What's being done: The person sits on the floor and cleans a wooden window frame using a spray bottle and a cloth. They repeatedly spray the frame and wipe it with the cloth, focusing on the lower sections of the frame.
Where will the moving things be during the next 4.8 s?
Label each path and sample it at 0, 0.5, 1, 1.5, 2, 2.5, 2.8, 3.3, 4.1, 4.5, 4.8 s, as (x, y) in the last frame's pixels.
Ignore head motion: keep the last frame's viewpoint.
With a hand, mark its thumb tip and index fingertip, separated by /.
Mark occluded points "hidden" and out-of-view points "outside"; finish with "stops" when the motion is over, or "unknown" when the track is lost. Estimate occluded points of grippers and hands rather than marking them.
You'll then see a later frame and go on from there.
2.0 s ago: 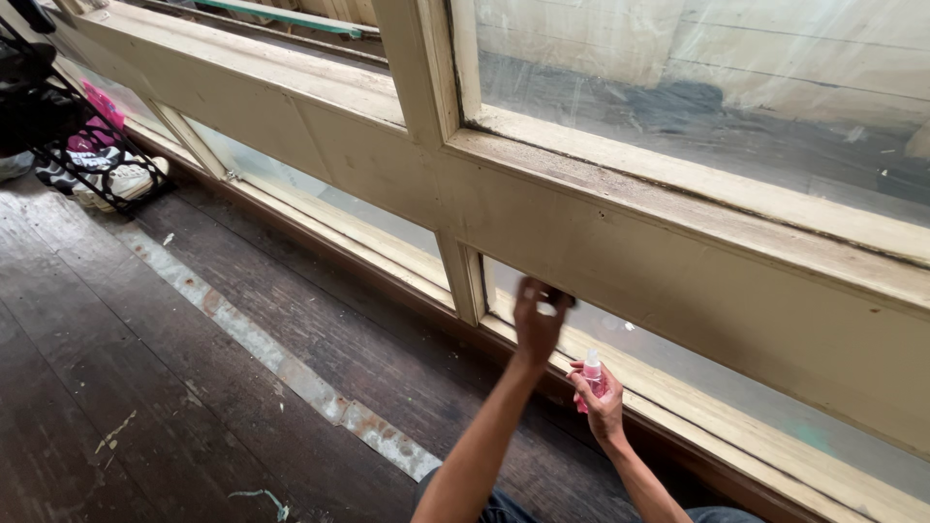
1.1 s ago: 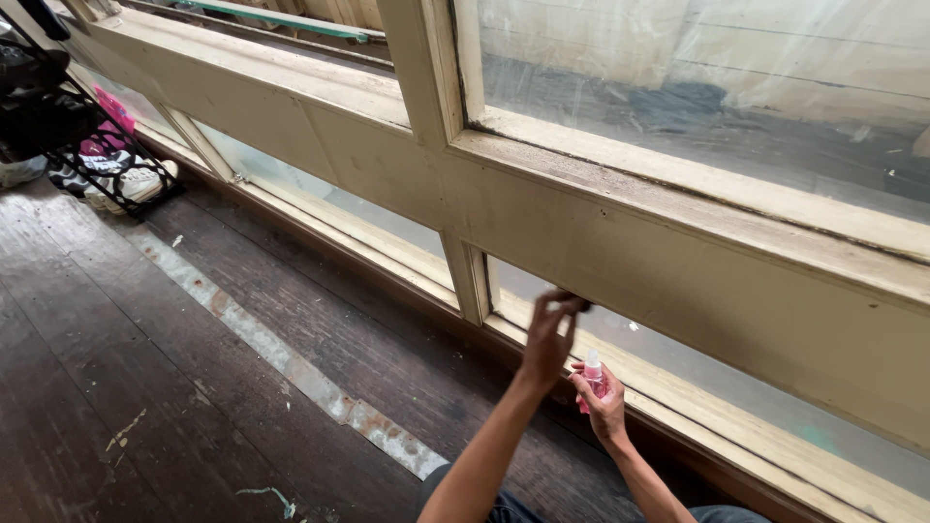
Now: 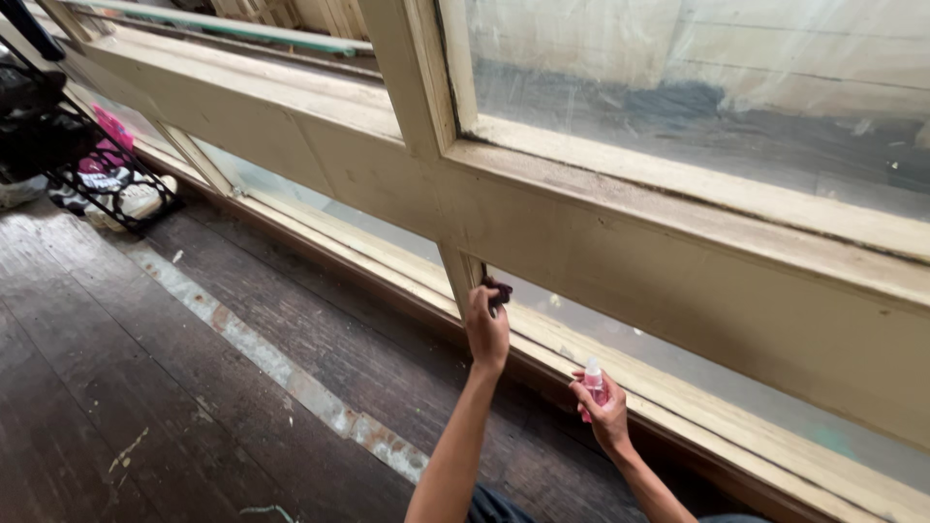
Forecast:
dark maroon cloth: (500, 293) (582, 332) (510, 308) (571, 344) (504, 317) (554, 350) (569, 357) (504, 324) (530, 328) (529, 320) (573, 336)
left hand: (501, 299)/(494, 292) (583, 346)/(577, 335) (515, 314)/(506, 307) (572, 356)/(566, 342) (496, 324)/(496, 315) (547, 354)/(554, 349) (559, 362)/(565, 361) (497, 329)/(503, 323) (527, 335)/(531, 330) (531, 324)/(527, 316) (577, 347)/(569, 333)

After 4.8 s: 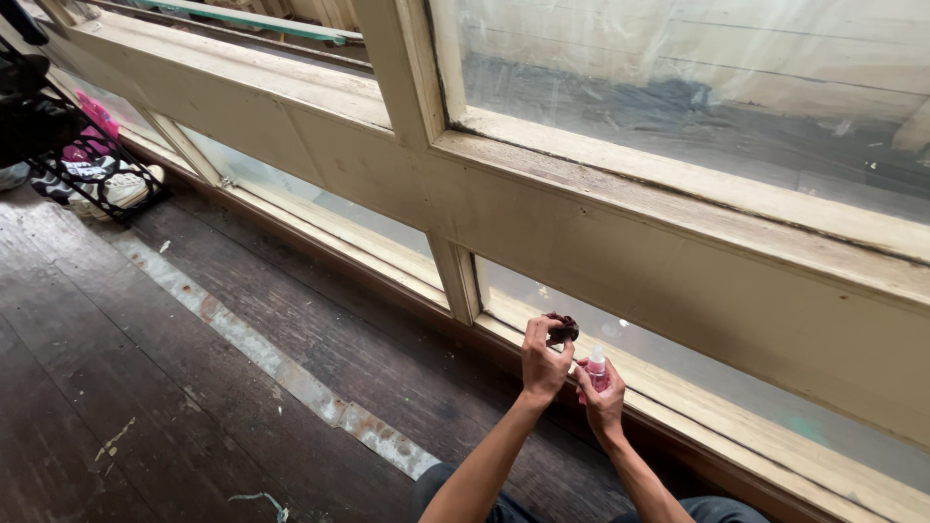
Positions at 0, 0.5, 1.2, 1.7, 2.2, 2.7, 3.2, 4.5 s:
dark maroon cloth: (562, 328) (485, 288) (511, 286) (510, 282) (497, 272) (556, 298) (542, 294) (500, 285)
left hand: (567, 339)/(559, 325) (488, 293)/(478, 275) (517, 288)/(505, 275) (522, 277)/(508, 268) (508, 265)/(494, 255) (567, 299)/(553, 286) (552, 297)/(540, 285) (502, 287)/(495, 281)

